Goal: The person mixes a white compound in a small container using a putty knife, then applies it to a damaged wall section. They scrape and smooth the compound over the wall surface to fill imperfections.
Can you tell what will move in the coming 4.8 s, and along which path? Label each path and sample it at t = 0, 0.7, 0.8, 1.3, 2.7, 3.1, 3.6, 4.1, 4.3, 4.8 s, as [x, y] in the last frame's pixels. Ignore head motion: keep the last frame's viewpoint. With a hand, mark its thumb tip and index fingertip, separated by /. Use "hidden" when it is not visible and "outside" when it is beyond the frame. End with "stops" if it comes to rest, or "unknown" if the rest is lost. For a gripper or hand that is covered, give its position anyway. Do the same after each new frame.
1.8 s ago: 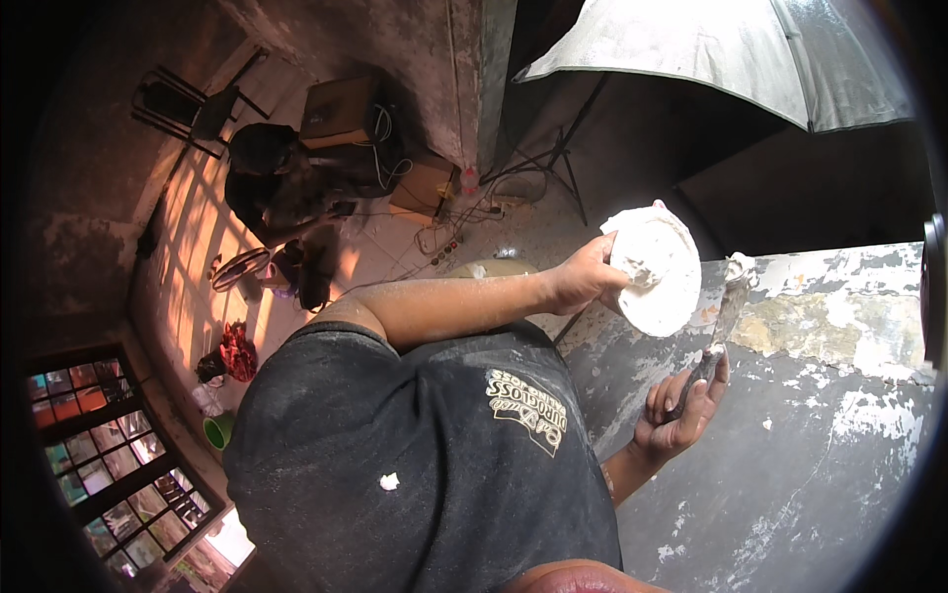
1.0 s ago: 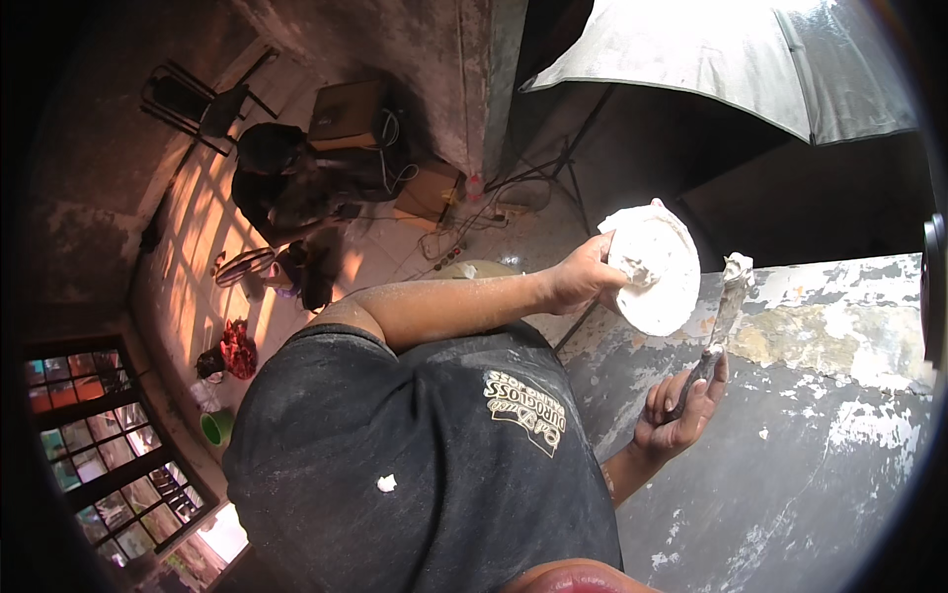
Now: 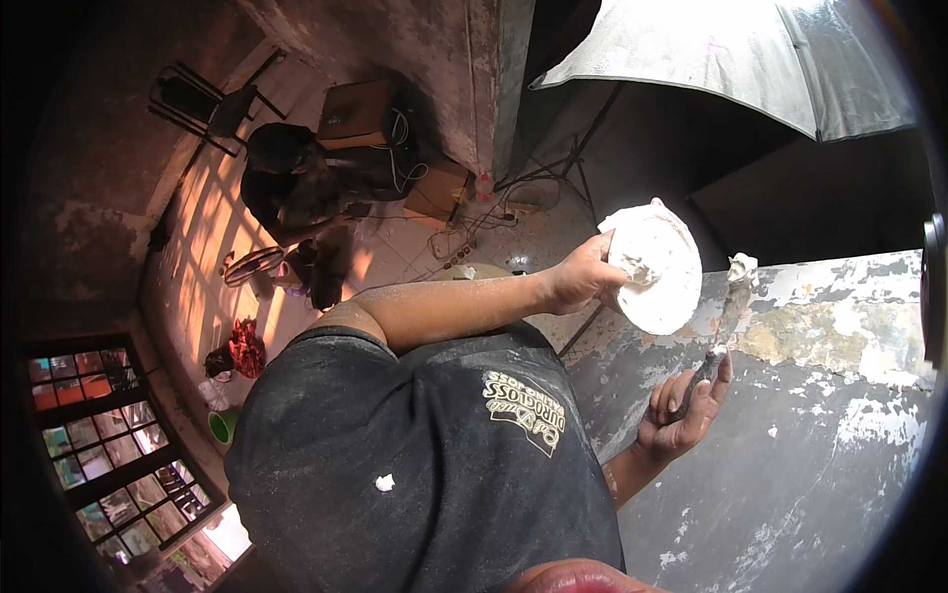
round plastic lid with white putty: [655, 270] [651, 274] [650, 276] [652, 281] [667, 299] [735, 338] [787, 314] [738, 245] [732, 239] [731, 247]
metal putty knife: [721, 338] [720, 343] [718, 345] [717, 354] [717, 381] [734, 444] hidden hidden hidden hidden
left hand: [634, 283]/[656, 241] [631, 288]/[653, 245] [633, 287]/[651, 245] [631, 295]/[653, 253] [629, 306]/[660, 273] [703, 315]/[733, 301] [754, 279]/[781, 280] [695, 221]/[730, 216] [686, 216]/[723, 209] [693, 225]/[723, 219]
right hand: [705, 381]/[723, 347] [702, 389]/[720, 355] [701, 389]/[719, 354] [700, 398]/[717, 362] [700, 420]/[716, 390] [711, 472]/[729, 448] unknown

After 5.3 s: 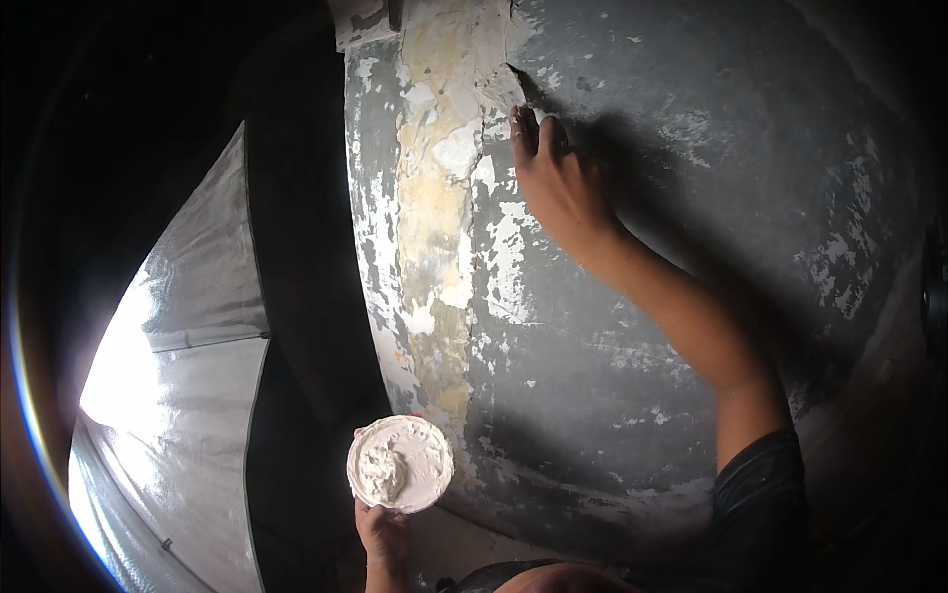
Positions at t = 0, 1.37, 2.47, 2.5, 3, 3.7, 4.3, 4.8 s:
round plastic lid with white putty: [400, 464] [440, 455] [457, 451] [455, 451] [466, 444] [465, 449] [460, 453] [452, 455]
metal putty knife: [517, 105] [540, 82] [583, 16] [589, 15] [571, 19] [543, 28] [574, 37] [569, 61]
left hand: [386, 507]/[375, 469] [426, 493]/[417, 454] [448, 485]/[438, 448] [446, 487]/[434, 450] [450, 483]/[440, 445] [451, 486]/[442, 451] [450, 491]/[439, 454] [444, 491]/[431, 456]
right hand: [543, 145]/[531, 105] [574, 115]/[538, 84] [619, 36]/[584, 12] [622, 37]/[587, 14] outside [573, 49]/[561, 26] [598, 71]/[580, 45] [598, 104]/[578, 79]

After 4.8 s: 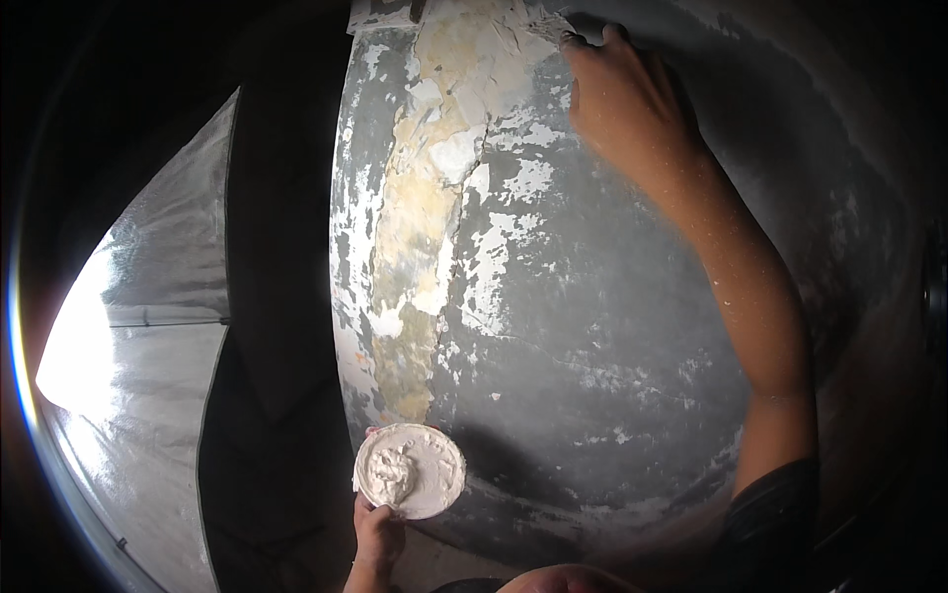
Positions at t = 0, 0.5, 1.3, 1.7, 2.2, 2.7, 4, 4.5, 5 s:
round plastic lid with white putty: [409, 471] [416, 472] [428, 468] [420, 468] [430, 467] [414, 467] [427, 465] [439, 470] [445, 462]
metal putty knife: [564, 37] [544, 70] [529, 96] [591, 144] [567, 27] [603, 36] [611, 45] [574, 65] [548, 87]
left hand: [393, 509]/[387, 469] [404, 508]/[397, 466] [413, 508]/[405, 464] [405, 507]/[399, 466] [413, 507]/[406, 464] [401, 507]/[391, 465] [413, 505]/[404, 464] [425, 510]/[415, 466] [430, 503]/[421, 458]
right hand: [595, 84]/[575, 60] [564, 107]/[558, 98] [556, 138]/[549, 113] [619, 177]/[598, 139] [592, 58]/[565, 31] [629, 62]/[604, 35] [648, 69]/[616, 46] [607, 92]/[580, 68] [590, 108]/[568, 85]

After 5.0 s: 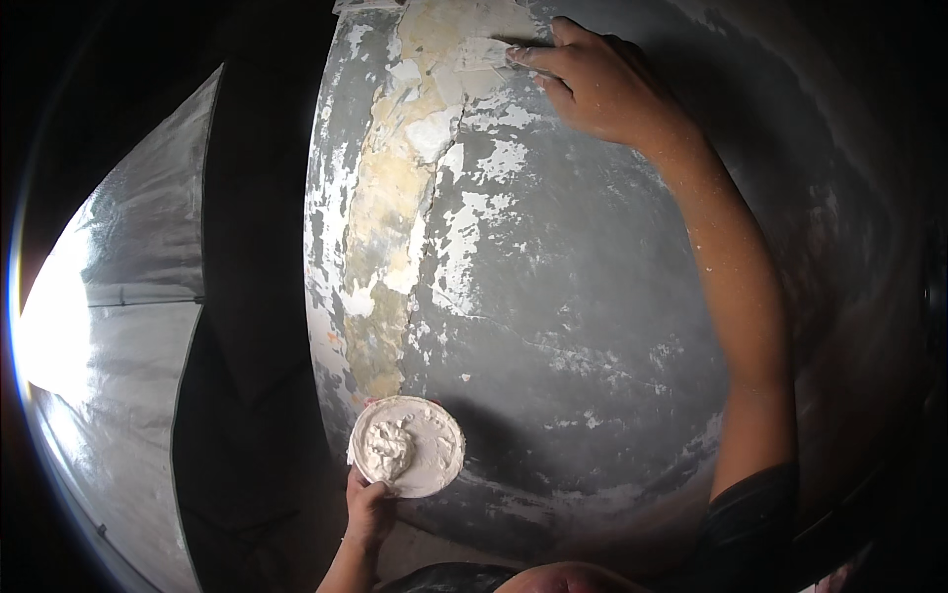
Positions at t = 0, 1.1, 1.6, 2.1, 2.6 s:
round plastic lid with white putty: [407, 446] [464, 390] [482, 407] [476, 462] [473, 481]
metal putty knife: [511, 53] [550, 421] [590, 485] [562, 493] [543, 522]
left hand: [389, 488]/[383, 441] [431, 425]/[436, 382] [456, 450]/[448, 404] [480, 508]/[449, 462] [484, 518]/[454, 485]
right hand: [556, 73]/[533, 51] [554, 464]/[561, 428] [601, 506]/[595, 483] [591, 501]/[573, 491] [576, 516]/[548, 520]

